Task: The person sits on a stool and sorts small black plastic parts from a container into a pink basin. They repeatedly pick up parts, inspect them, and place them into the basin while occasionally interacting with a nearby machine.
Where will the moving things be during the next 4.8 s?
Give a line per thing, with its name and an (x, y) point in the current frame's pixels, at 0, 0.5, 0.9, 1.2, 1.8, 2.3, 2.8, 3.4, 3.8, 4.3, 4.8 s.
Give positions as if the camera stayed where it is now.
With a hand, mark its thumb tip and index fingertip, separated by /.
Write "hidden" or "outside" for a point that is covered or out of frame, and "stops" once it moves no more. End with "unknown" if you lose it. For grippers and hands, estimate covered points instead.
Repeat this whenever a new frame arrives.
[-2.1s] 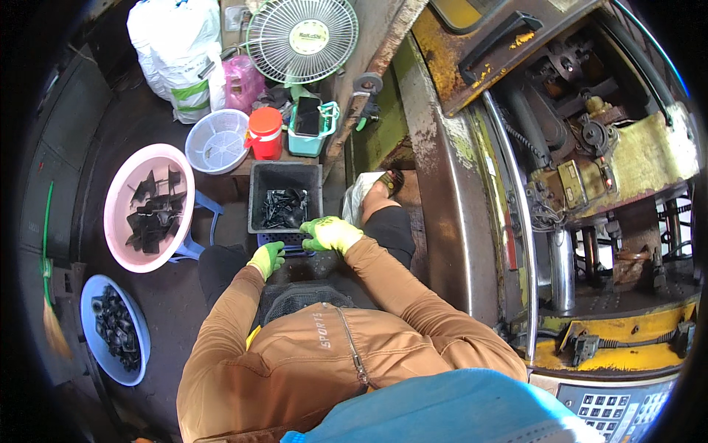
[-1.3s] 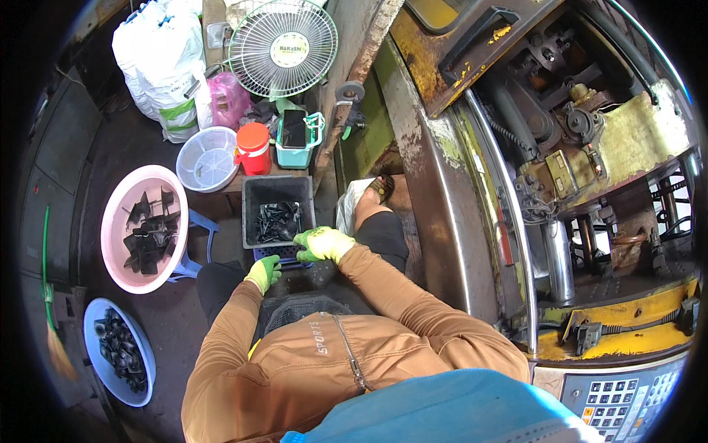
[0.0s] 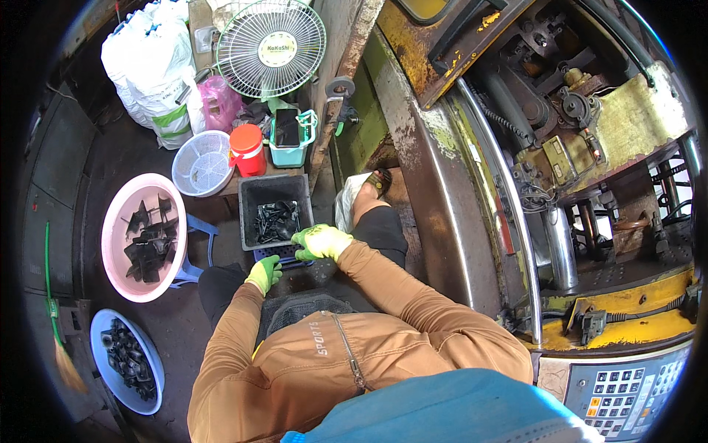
left hand: (276, 255)/(279, 261) (276, 255)/(278, 263) (276, 256)/(279, 262) (277, 256)/(280, 261) (279, 255)/(282, 261) (280, 255)/(283, 261) (280, 254)/(284, 260) (297, 223)/(295, 211) (322, 217)/(319, 209) (316, 218)/(314, 209) (316, 221)/(317, 212)
right hand: (300, 258)/(296, 243) (299, 257)/(299, 244) (300, 257)/(296, 242) (300, 257)/(297, 242) (301, 255)/(297, 241) (301, 255)/(299, 240) (301, 254)/(299, 241) (312, 177)/(303, 176) (329, 168)/(305, 174) stops

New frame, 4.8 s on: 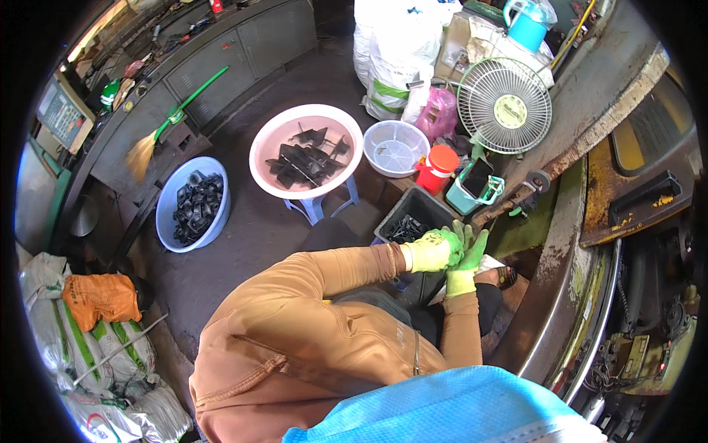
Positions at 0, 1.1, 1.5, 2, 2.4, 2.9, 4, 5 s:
left hand: (448, 262)/(454, 257) (444, 268)/(446, 264) (448, 265)/(449, 262) (456, 259)/(452, 255) (456, 254)/(450, 251) (449, 262)/(446, 259) (397, 241)/(402, 254) (387, 254)/(388, 262)
right hand: (485, 232)/(466, 226) (470, 232)/(459, 235) (473, 227)/(459, 225) (476, 227)/(462, 224) (479, 226)/(467, 222) (474, 228)/(462, 220) (430, 231)/(422, 230) (402, 273)/(412, 258)

